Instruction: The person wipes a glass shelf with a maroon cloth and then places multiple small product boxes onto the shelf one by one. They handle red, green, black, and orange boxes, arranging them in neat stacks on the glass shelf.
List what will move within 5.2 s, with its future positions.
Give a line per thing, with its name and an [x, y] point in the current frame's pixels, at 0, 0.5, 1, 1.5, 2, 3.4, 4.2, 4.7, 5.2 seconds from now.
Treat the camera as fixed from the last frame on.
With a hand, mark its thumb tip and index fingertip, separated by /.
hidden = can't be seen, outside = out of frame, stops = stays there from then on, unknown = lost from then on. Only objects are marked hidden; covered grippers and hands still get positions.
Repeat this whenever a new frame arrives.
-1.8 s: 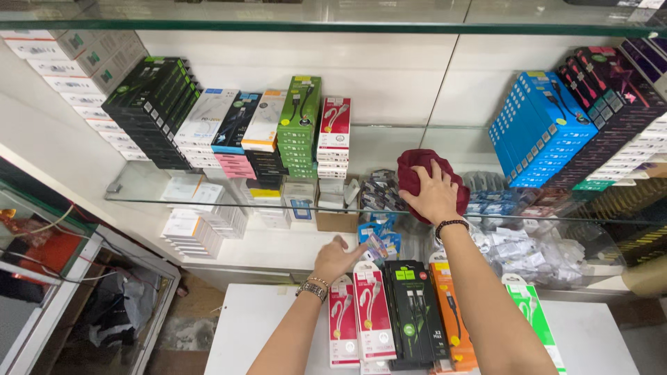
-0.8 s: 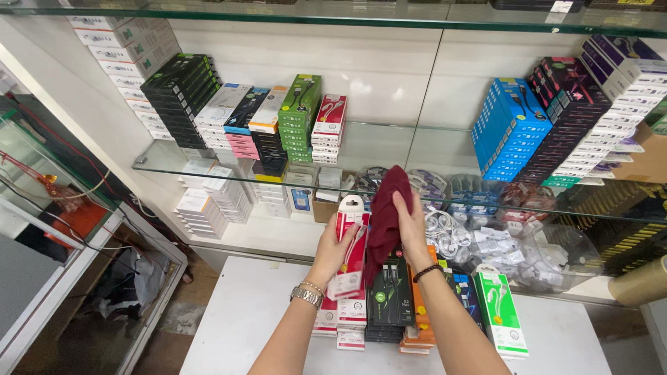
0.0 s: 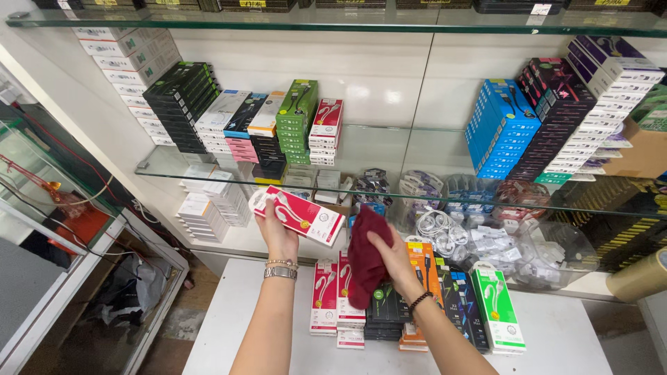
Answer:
maroon cloth: [367, 253] [374, 240] [385, 229] [416, 169] [416, 169] [354, 245] [360, 226] [359, 266] [351, 252]
red and white cable box: [298, 216] [326, 229] [306, 210] [337, 173] [329, 112] stops
red and white cable box: [349, 290] [349, 290] [349, 290] [349, 290] [349, 290] [334, 256] [342, 230] [302, 215] [292, 221]
left hand: [271, 197]/[269, 195] [300, 201]/[312, 195] [279, 187]/[281, 191] [335, 158]/[317, 141] [314, 151]/[308, 137] [326, 231]/[326, 226] [346, 237]/[343, 224] [282, 190]/[284, 184] [250, 210]/[270, 198]
right hand: [365, 232]/[365, 223] [387, 212]/[372, 209] [369, 209]/[380, 189] [364, 178]/[373, 160] [334, 123]/[352, 111] [350, 248]/[359, 220] [363, 208]/[361, 191] [350, 245]/[357, 223] [344, 244]/[344, 224]

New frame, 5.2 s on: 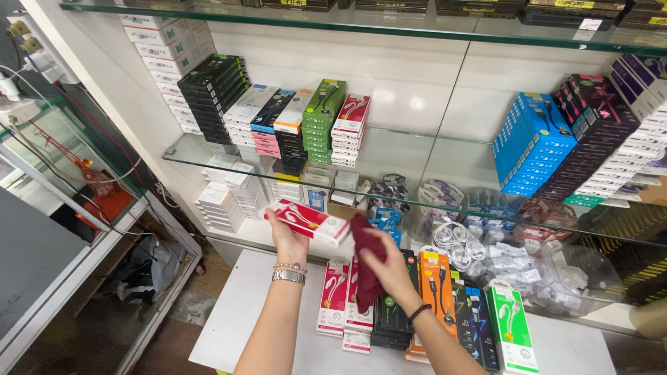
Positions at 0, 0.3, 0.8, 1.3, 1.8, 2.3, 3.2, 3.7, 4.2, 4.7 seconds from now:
maroon cloth: [367, 258] [361, 254] [420, 180] [431, 180] [431, 180] [418, 191] [406, 232] [381, 217] [395, 215] [382, 255]
red and white cable box: [308, 221] [329, 218] [338, 194] [359, 106] [355, 109] stops
red and white cable box: [359, 302] [359, 302] [359, 302] [359, 302] [359, 302] [359, 302] [343, 280] [365, 261] [364, 229] [317, 215]
left hand: [268, 206]/[288, 195] [310, 200]/[304, 198] [332, 181]/[312, 166] [335, 146]/[331, 136] [344, 156]/[337, 141] [349, 219]/[344, 232] [354, 267]/[341, 268] [357, 230]/[370, 235] [367, 237]/[364, 227] [303, 193]/[300, 188]
right hand: [360, 249]/[361, 229] [373, 224]/[359, 223] [404, 196]/[416, 167] [367, 122]/[379, 111] [362, 123]/[371, 123] [403, 197]/[416, 171] [410, 219]/[417, 205] [375, 220]/[389, 198] [386, 204]/[394, 188] [370, 244]/[380, 227]

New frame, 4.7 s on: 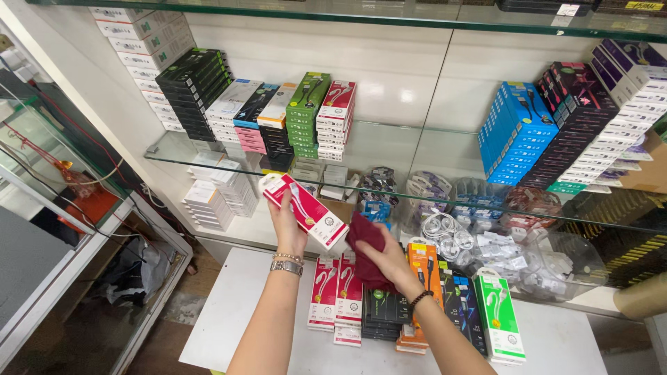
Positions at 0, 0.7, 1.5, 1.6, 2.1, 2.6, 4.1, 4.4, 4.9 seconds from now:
maroon cloth: [368, 248] [339, 217] [398, 169] [408, 165] [408, 165] [408, 165] [351, 215] [369, 205] [365, 196]
red and white cable box: [304, 210] [333, 222] [325, 183] [328, 166] [342, 94] [337, 92] stops
red and white cable box: [349, 292] [349, 292] [349, 292] [349, 292] [349, 292] [349, 292] [343, 249] [347, 223] [346, 219]
left hand: [288, 189]/[286, 184] [313, 199]/[339, 195] [313, 161]/[301, 149] [320, 147]/[309, 132] [321, 125]/[322, 104] [321, 131]/[321, 102] [328, 208]/[354, 216] [351, 235]/[346, 218] [349, 199]/[346, 193]
right hand: [357, 238]/[367, 221] [330, 227]/[337, 196] [374, 162]/[385, 149] [358, 172]/[364, 160] [345, 110]/[370, 101] [350, 113]/[373, 107] [345, 236]/[355, 204] [369, 197]/[382, 178] [362, 196]/[371, 180]

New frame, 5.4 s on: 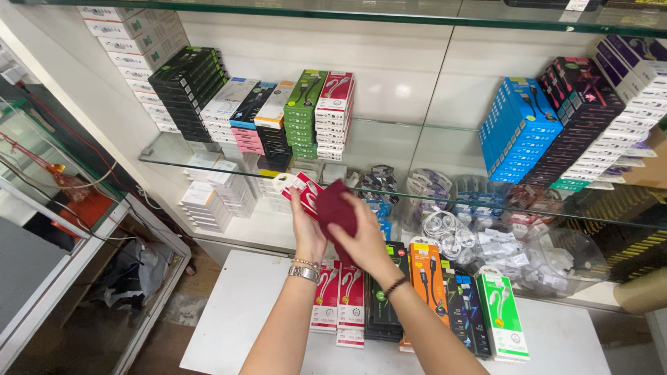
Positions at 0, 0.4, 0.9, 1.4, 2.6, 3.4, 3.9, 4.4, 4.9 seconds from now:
maroon cloth: [338, 214] [334, 214] [397, 157] [412, 169] [386, 199] [364, 207] [369, 198] [328, 198] [365, 145]
red and white cable box: [307, 203] [315, 202] [332, 204] [339, 90] [337, 84] stops
red and white cable box: [326, 296] [326, 296] [326, 296] [326, 296] [329, 295] [346, 255] [333, 226] [312, 209] [289, 132]
left hand: [284, 189]/[300, 180] [295, 197]/[329, 188] [322, 176]/[322, 179] [318, 93]/[309, 86] [341, 279]/[318, 279] [349, 227]/[350, 226] [339, 221]/[332, 212] [298, 185]/[302, 179] [284, 118]/[265, 108]
right hand: [338, 227]/[353, 198] [336, 222]/[346, 192] [387, 164]/[402, 140] [350, 102]/[360, 89] [383, 196]/[394, 181] [361, 202]/[372, 182] [369, 186]/[372, 175] [320, 206]/[332, 181] [359, 128]/[373, 110]

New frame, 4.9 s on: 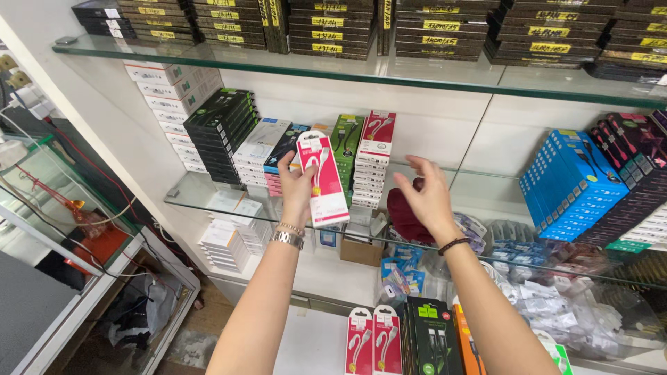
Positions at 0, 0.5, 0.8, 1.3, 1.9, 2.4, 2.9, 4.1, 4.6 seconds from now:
maroon cloth: [409, 214] [409, 214] [409, 214] [409, 214] [420, 220] [462, 267] [413, 278] [397, 274] [398, 302]
red and white cable box: [322, 179] [349, 133] [352, 131] [352, 137] [347, 134] stops
red and white cable box: [387, 343] [387, 343] [387, 343] [387, 343] [387, 343] [384, 348] [401, 325] [343, 258] [340, 260]
left hand: [317, 164]/[296, 152] [338, 133]/[340, 123] [340, 136]/[344, 126] [342, 139]/[340, 130] [352, 248]/[352, 247] [392, 328]/[370, 329] [370, 269]/[393, 269] [329, 245]/[322, 237] [313, 237]/[318, 231]
right hand: [397, 178]/[409, 159] [346, 169]/[341, 147] [350, 158]/[354, 139] [383, 145]/[400, 139] [407, 239]/[411, 219] [455, 256]/[458, 237] [382, 292]/[393, 262] [374, 270]/[389, 246] [384, 281]/[382, 258]

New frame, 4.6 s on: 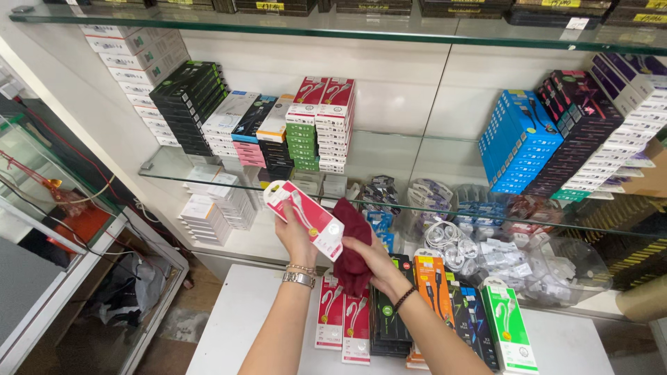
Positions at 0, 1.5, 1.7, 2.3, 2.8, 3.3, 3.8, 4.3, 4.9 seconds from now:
maroon cloth: [352, 247] [356, 161] [356, 161] [390, 220] [326, 270] [355, 231] [365, 236] [344, 259] [365, 219]
red and white cable box: [306, 219] [309, 89] stops
red and white cable box: [330, 312] [330, 312] [330, 312] [332, 310] [328, 255] [340, 254] [343, 241] [294, 223] [304, 226]
left hand: [283, 201]/[288, 197] [296, 115]/[292, 109] [288, 145]/[285, 133] [345, 300]/[318, 289] [311, 236]/[334, 238] [349, 254]/[343, 244] [338, 218]/[327, 215] [280, 205]/[275, 205] [281, 207]/[283, 205]
right hand: [349, 238]/[350, 219] [327, 121]/[327, 99] [378, 143]/[391, 125] [413, 211]/[414, 210] [328, 275]/[334, 245] [359, 213]/[364, 201] [366, 219]/[348, 220] [339, 249]/[343, 234] [368, 226]/[374, 210]

